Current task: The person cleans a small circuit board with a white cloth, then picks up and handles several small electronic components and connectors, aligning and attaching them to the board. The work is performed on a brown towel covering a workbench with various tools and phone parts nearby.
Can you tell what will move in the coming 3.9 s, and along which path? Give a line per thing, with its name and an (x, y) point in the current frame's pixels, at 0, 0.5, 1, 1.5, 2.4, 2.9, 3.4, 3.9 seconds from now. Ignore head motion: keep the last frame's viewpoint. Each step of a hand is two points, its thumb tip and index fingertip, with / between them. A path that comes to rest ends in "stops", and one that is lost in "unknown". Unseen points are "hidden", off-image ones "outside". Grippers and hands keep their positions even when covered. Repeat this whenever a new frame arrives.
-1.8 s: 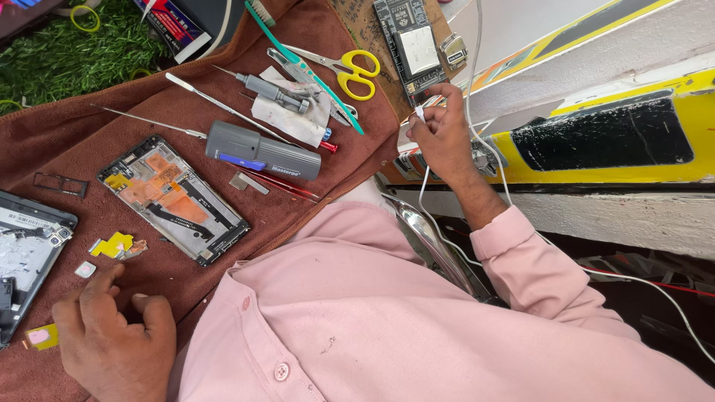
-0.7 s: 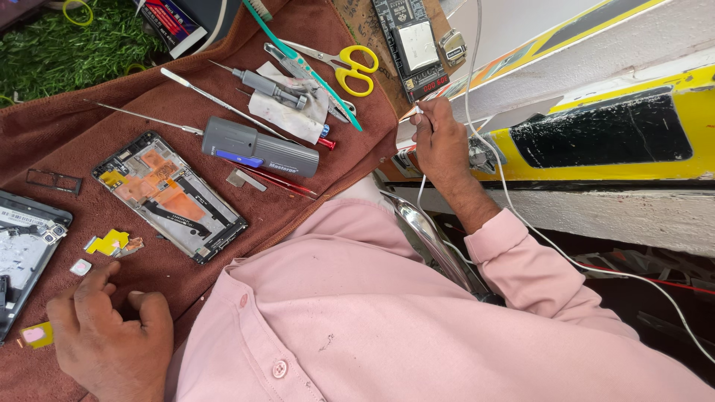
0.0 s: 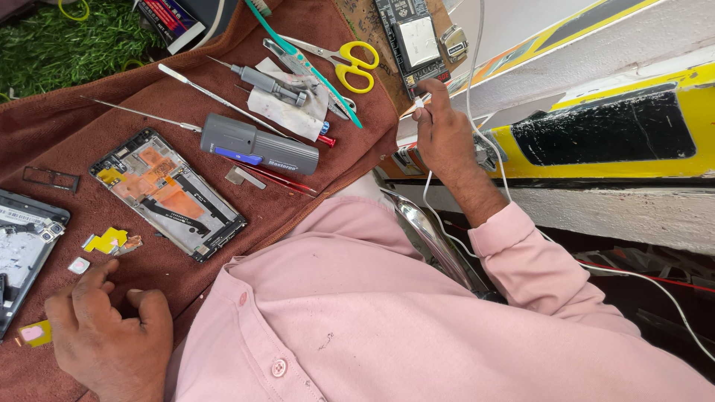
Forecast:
left hand: (124, 300)/(112, 282) (123, 301)/(110, 283) (124, 299)/(112, 281) (125, 299)/(115, 280) (166, 281)/(123, 276) (145, 317)/(153, 285) (153, 300)/(122, 280) (137, 297)/(125, 278)
right hand: (421, 112)/(424, 84) (416, 110)/(417, 80) (415, 109)/(416, 80) (414, 113)/(431, 80) (350, 171)/(353, 155) (343, 167)/(348, 148) (339, 166)/(345, 148) (333, 168)/(338, 150)

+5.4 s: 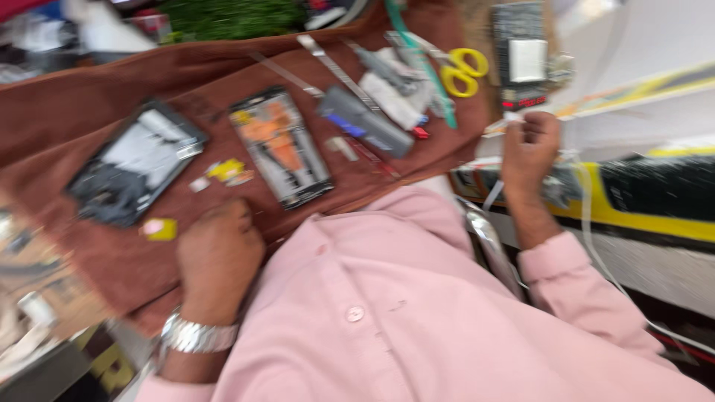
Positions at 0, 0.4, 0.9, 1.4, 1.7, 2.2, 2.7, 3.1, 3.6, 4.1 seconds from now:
right hand: (514, 121)/(525, 114) (505, 124)/(514, 123) (504, 124)/(508, 125) (508, 126)/(510, 124) (509, 128)/(509, 125) (510, 129)/(512, 124) (507, 126)/(513, 122) (511, 128)/(516, 121) (512, 118)/(525, 113) (503, 120)/(513, 96)

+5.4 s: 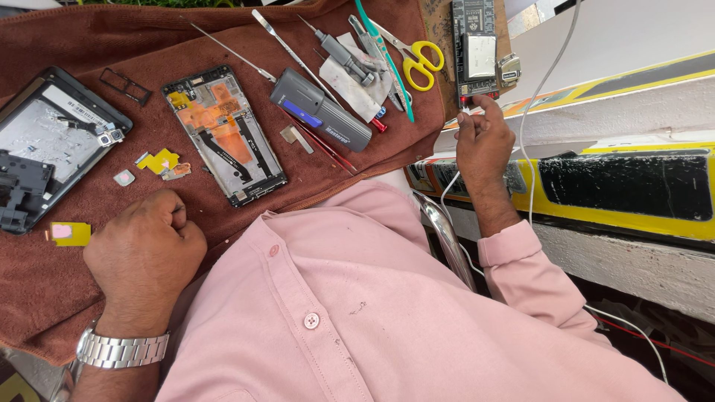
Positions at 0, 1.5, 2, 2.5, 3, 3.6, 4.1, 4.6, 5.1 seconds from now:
right hand: (462, 117)/(473, 101) (458, 115)/(467, 94) (460, 115)/(468, 92) (461, 117)/(469, 83) (465, 118)/(462, 83) (459, 119)/(462, 83) (463, 120)/(462, 84) (461, 120)/(472, 91) (461, 119)/(475, 102)

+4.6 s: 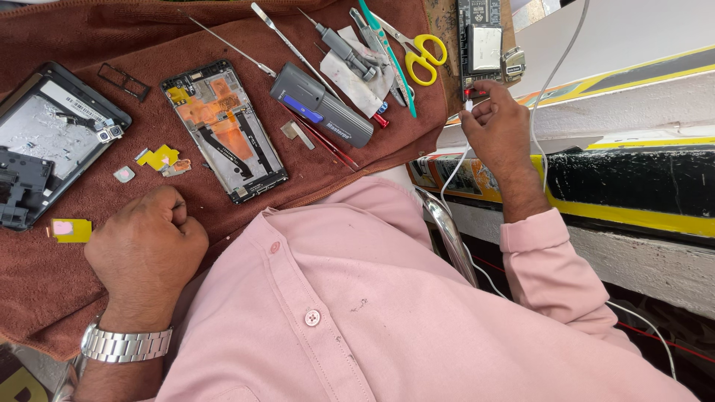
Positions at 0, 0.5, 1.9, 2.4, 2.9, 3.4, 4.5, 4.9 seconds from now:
right hand: (464, 114)/(475, 85) (465, 113)/(479, 96) (462, 109)/(476, 86) (462, 106)/(473, 87) (463, 112)/(470, 75) (463, 109)/(467, 77) (464, 108)/(473, 86) (463, 106)/(476, 104)

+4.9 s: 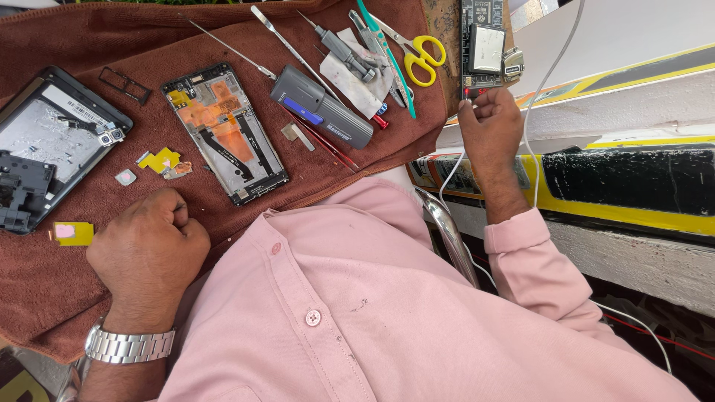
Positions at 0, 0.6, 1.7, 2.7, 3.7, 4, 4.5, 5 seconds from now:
right hand: (464, 105)/(477, 103) (466, 101)/(470, 104) (464, 107)/(467, 72) (462, 107)/(467, 76) (463, 108)/(472, 107) (466, 105)/(477, 95) (465, 104)/(471, 105) (466, 105)/(470, 109)

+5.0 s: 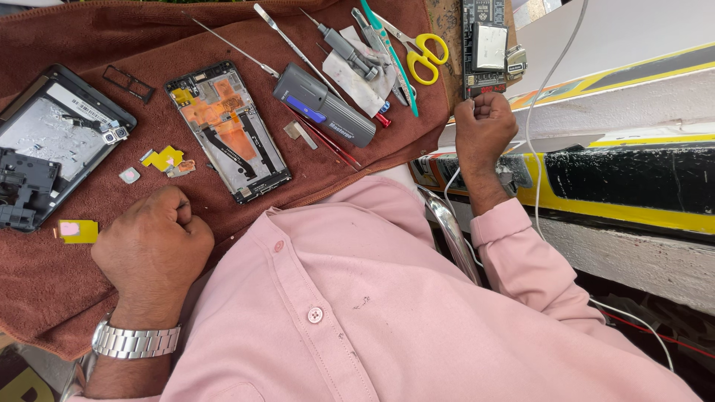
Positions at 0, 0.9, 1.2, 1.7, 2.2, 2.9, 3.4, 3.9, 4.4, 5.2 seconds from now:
white USB charging cable: (469, 99) (470, 102) (471, 101) (463, 109) (463, 116) stops
black charging circuit board with silver battery: (485, 42) (487, 44) (486, 43) (474, 47) (475, 54) stops
small flex connector with yellow tape: (165, 160) (165, 160) (165, 160) (165, 160) (165, 160) (165, 160) (165, 160) (165, 160) (176, 163) (182, 166)
left hand: (184, 210)/(185, 215) (186, 212)/(185, 218) (186, 211)/(185, 217) (179, 214)/(179, 220) (176, 221)/(174, 222) (130, 194)/(102, 191) (20, 220)/(4, 205) outside (28, 185)/outside unknown
right hand: (469, 102)/(473, 106) (466, 107)/(470, 76) (466, 104)/(471, 75) (453, 112)/(467, 101) (294, 201)/(287, 175) (271, 205)/(266, 186) (225, 194)/(217, 175) (173, 178)/(171, 161) (174, 180)/(163, 152) (183, 187)/(176, 163)

